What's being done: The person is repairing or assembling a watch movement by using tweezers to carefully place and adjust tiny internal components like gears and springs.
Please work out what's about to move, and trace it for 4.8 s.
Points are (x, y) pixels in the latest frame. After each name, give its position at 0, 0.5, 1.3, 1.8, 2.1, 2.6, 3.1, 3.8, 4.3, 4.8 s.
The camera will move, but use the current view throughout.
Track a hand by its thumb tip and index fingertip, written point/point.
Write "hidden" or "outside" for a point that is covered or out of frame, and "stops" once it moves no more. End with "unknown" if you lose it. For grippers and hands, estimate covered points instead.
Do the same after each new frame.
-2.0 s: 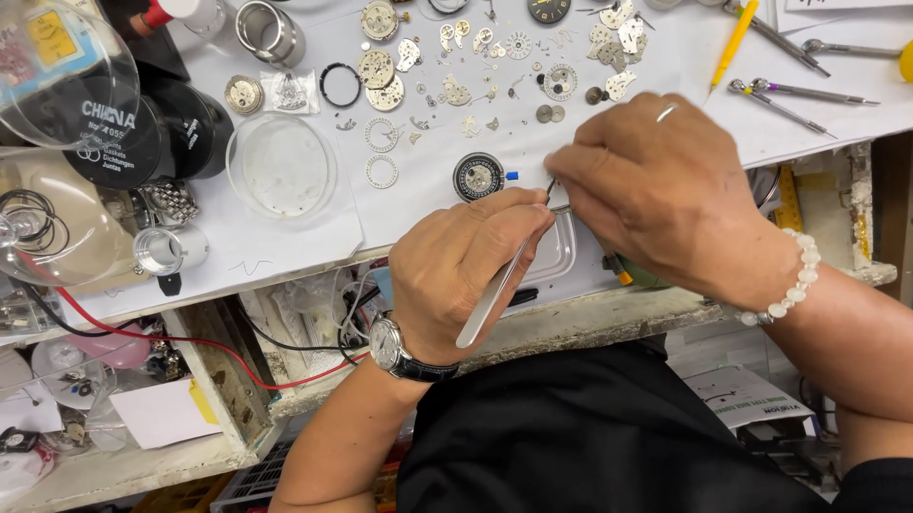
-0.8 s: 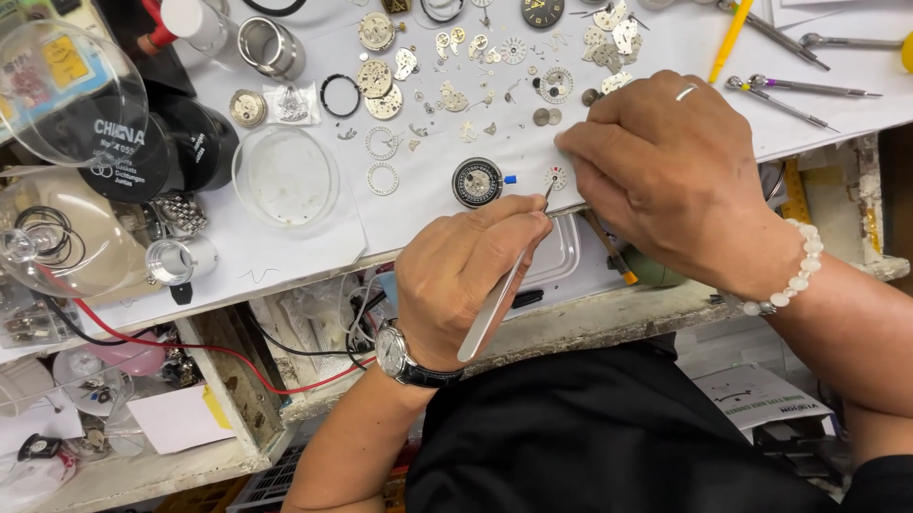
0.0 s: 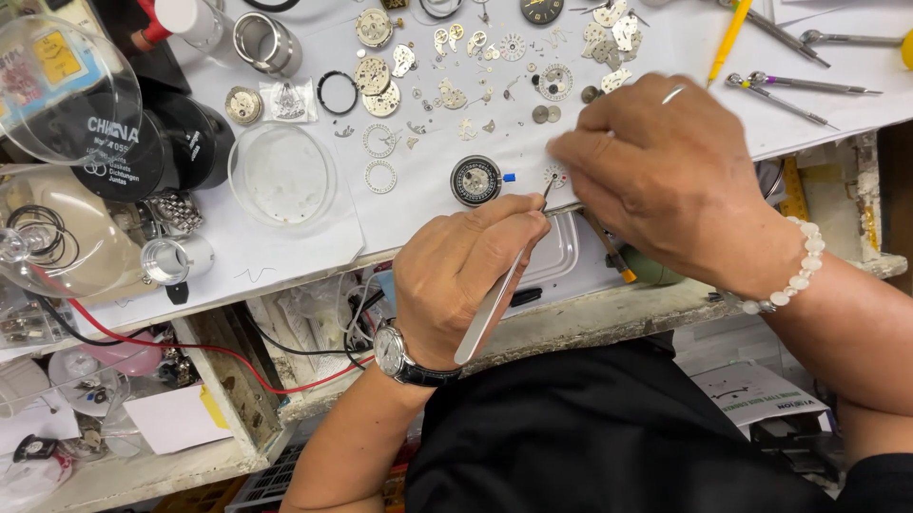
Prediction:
steel tweezers: (505, 278) (510, 282) (515, 280) (514, 285) (516, 283) (523, 283) (501, 303) (509, 291) (514, 299) (519, 288)
teal cleaning putty: hidden hidden hidden hidden hidden (648, 112) (646, 122) (643, 135) (616, 155) (593, 148)
left hand: (526, 221)/(539, 221) (524, 229)/(536, 223) (521, 233)/(541, 227) (519, 231)/(541, 226) (523, 231)/(543, 226) (516, 234)/(544, 227) (517, 256)/(522, 255) (526, 247)/(532, 250) (529, 256)/(536, 255) (531, 246)/(540, 246)
right hand: (564, 160)/(559, 152) (564, 152)/(564, 148) (565, 158)/(561, 153) (566, 152)/(567, 150) (563, 168)/(560, 159) (653, 107)/(663, 96) (717, 142)/(702, 159) (649, 135)/(658, 127) (625, 149)/(630, 143) (604, 148)/(610, 144)

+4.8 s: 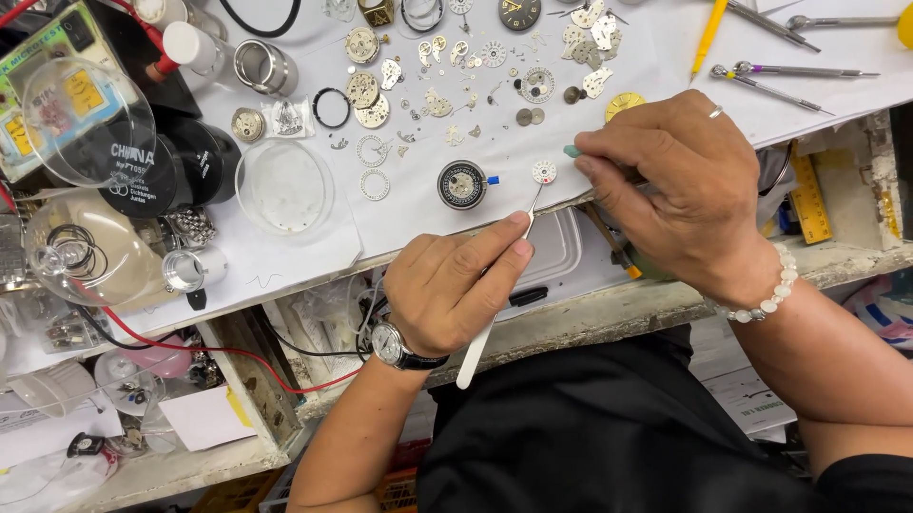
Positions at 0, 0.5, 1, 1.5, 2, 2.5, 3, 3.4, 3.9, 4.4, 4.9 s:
steel tweezers: (502, 288) (457, 262) (457, 234) (471, 232) (483, 237) (488, 239) (488, 241) (487, 243) stops
teal cleaning putty: (572, 150) (602, 143) (591, 142) (587, 143) (556, 153) hidden hidden hidden hidden hidden hidden
left hand: (513, 247)/(520, 247) (514, 240)/(502, 222) (505, 197)/(493, 183) (518, 196)/(509, 191) (518, 197)/(520, 198) (501, 200)/(522, 205) (501, 201)/(522, 206) (502, 202)/(523, 207) (496, 204)/(520, 209) (501, 202)/(522, 208) (506, 197)/(521, 207)
right hand: (583, 149)/(588, 144) (619, 141)/(619, 137) (604, 141)/(606, 138) (605, 137)/(600, 136) (572, 146)/(563, 143) (559, 149)/(554, 152) (560, 150)/(556, 152) (557, 144)/(554, 152) (550, 151)/(557, 157) (558, 145)/(561, 149) (559, 129)/(559, 146)

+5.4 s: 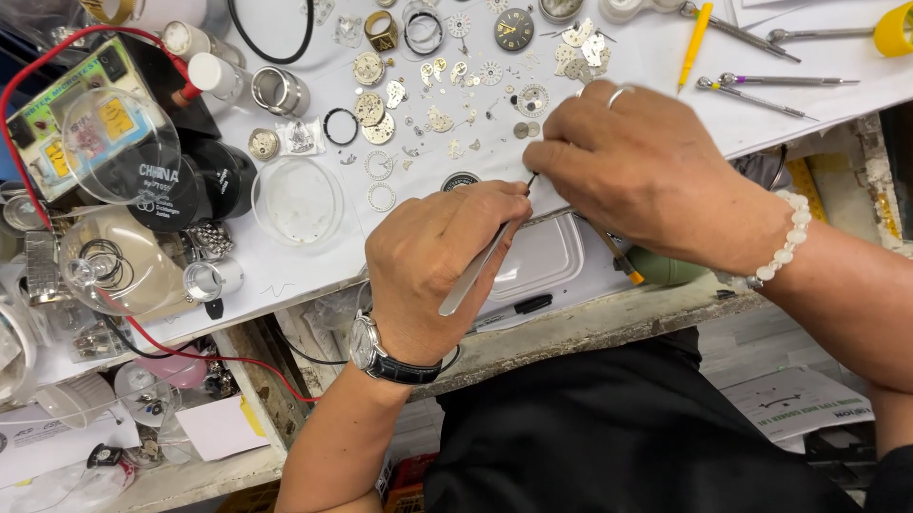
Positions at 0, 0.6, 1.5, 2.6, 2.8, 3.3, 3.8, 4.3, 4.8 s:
steel tweezers: (486, 252) (488, 252) (485, 200) (509, 101) (508, 107) (471, 138) (724, 310) (638, 257) (664, 238)
left hand: (506, 203)/(516, 215) (507, 205)/(519, 217) (525, 181)/(510, 196) (519, 141)/(523, 142) (523, 149)/(523, 147) (525, 166)/(511, 161) (583, 324)/(559, 301) (513, 221)/(415, 163) (523, 217)/(422, 121)
right hand: (558, 141)/(559, 161) (558, 140)/(554, 161) (555, 171)/(572, 184) (609, 157)/(600, 150) (713, 87)/(709, 90) (699, 86)/(707, 78) (669, 322)/(617, 280) (614, 232)/(600, 228) (618, 224)/(634, 213)

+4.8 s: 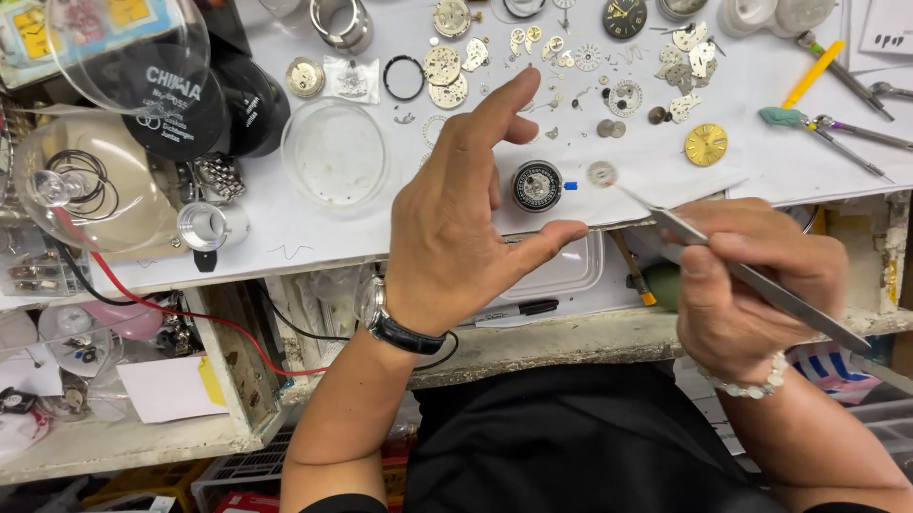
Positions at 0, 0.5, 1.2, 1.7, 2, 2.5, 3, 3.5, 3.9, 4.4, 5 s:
steel tweezers: (742, 271) (662, 269) (648, 289) (647, 287) (652, 287) (659, 288) (694, 262) (690, 271) (673, 275) (653, 244) (646, 235)
small white day disc: (602, 174) (543, 186) (542, 186) (541, 191) (542, 187) (540, 188) (541, 199) (542, 206) (539, 187) stops
black watch movement with blue stem: (536, 185) (536, 185) (536, 185) (536, 185) (536, 185) (536, 185) (541, 199) (542, 204) (539, 187) stops
left hand: (592, 220)/(522, 90) (575, 228)/(509, 104) (573, 230)/(512, 127) (576, 226)/(524, 136) (573, 222)/(524, 140) (575, 227)/(507, 128) (561, 211)/(522, 138) (558, 212)/(528, 145) (557, 201)/(511, 116) stops
right hand: (693, 246)/(712, 239) (625, 256)/(647, 248) (601, 255)/(611, 249) (604, 241)/(606, 244) (608, 242)/(613, 245) (619, 257)/(629, 252) (659, 250)/(672, 229) (648, 254)/(663, 240) (640, 255)/(658, 242) (629, 220)/(641, 206) (625, 212)/(633, 208)

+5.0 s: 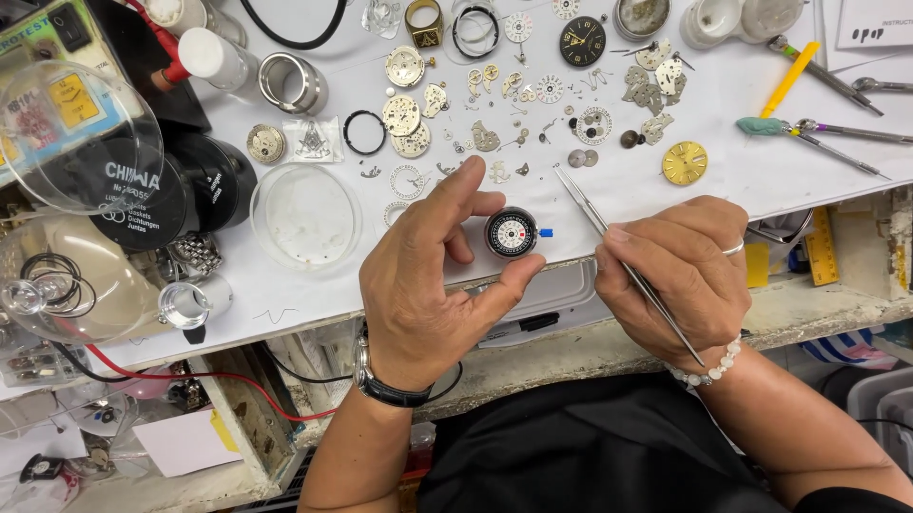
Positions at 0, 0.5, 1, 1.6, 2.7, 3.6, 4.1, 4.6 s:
steel tweezers: (629, 266) (633, 271) (660, 294) (635, 277) (635, 277) (576, 229) (554, 219) (683, 274)
left hand: (538, 245)/(469, 174) (541, 247)/(471, 177) (539, 248)/(472, 178) (541, 247)/(476, 176) (542, 247)/(477, 176) (528, 248)/(448, 165) stops
right hand: (606, 242)/(613, 240) (609, 247)/(613, 246) (624, 275)/(633, 265) (604, 259)/(617, 256) (605, 260)/(618, 254) (551, 203)/(546, 200) (540, 201)/(525, 191) (638, 236)/(655, 239)

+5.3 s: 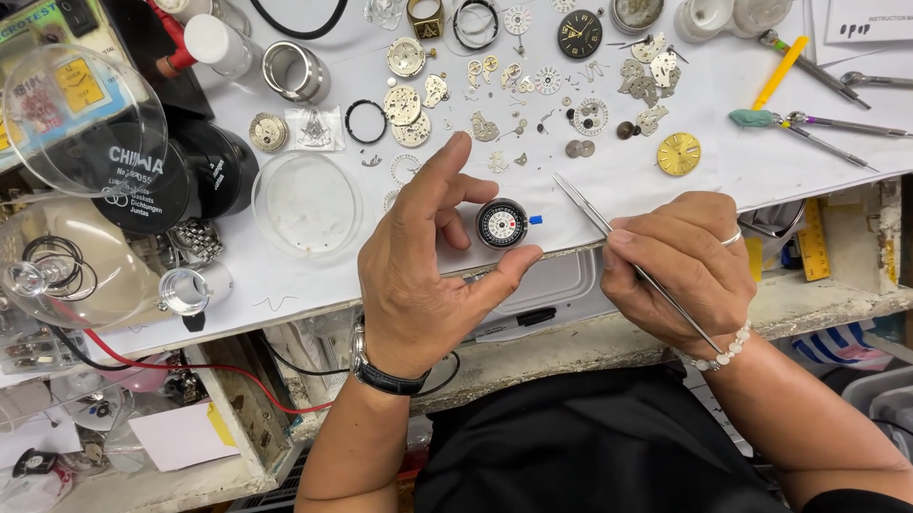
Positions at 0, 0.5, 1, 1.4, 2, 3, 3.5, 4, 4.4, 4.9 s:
steel tweezers: (638, 265) (650, 273) (612, 300) (609, 302) (608, 301) (605, 298) (613, 302) stops
right hand: (612, 243)/(618, 240) (622, 258)/(634, 251) (582, 291)/(589, 278) (578, 287)/(584, 281) (581, 288)/(584, 283) (577, 285)/(581, 283) (583, 288)/(593, 279) (582, 286)/(591, 284) (581, 277)/(587, 280) (583, 292)/(594, 283)

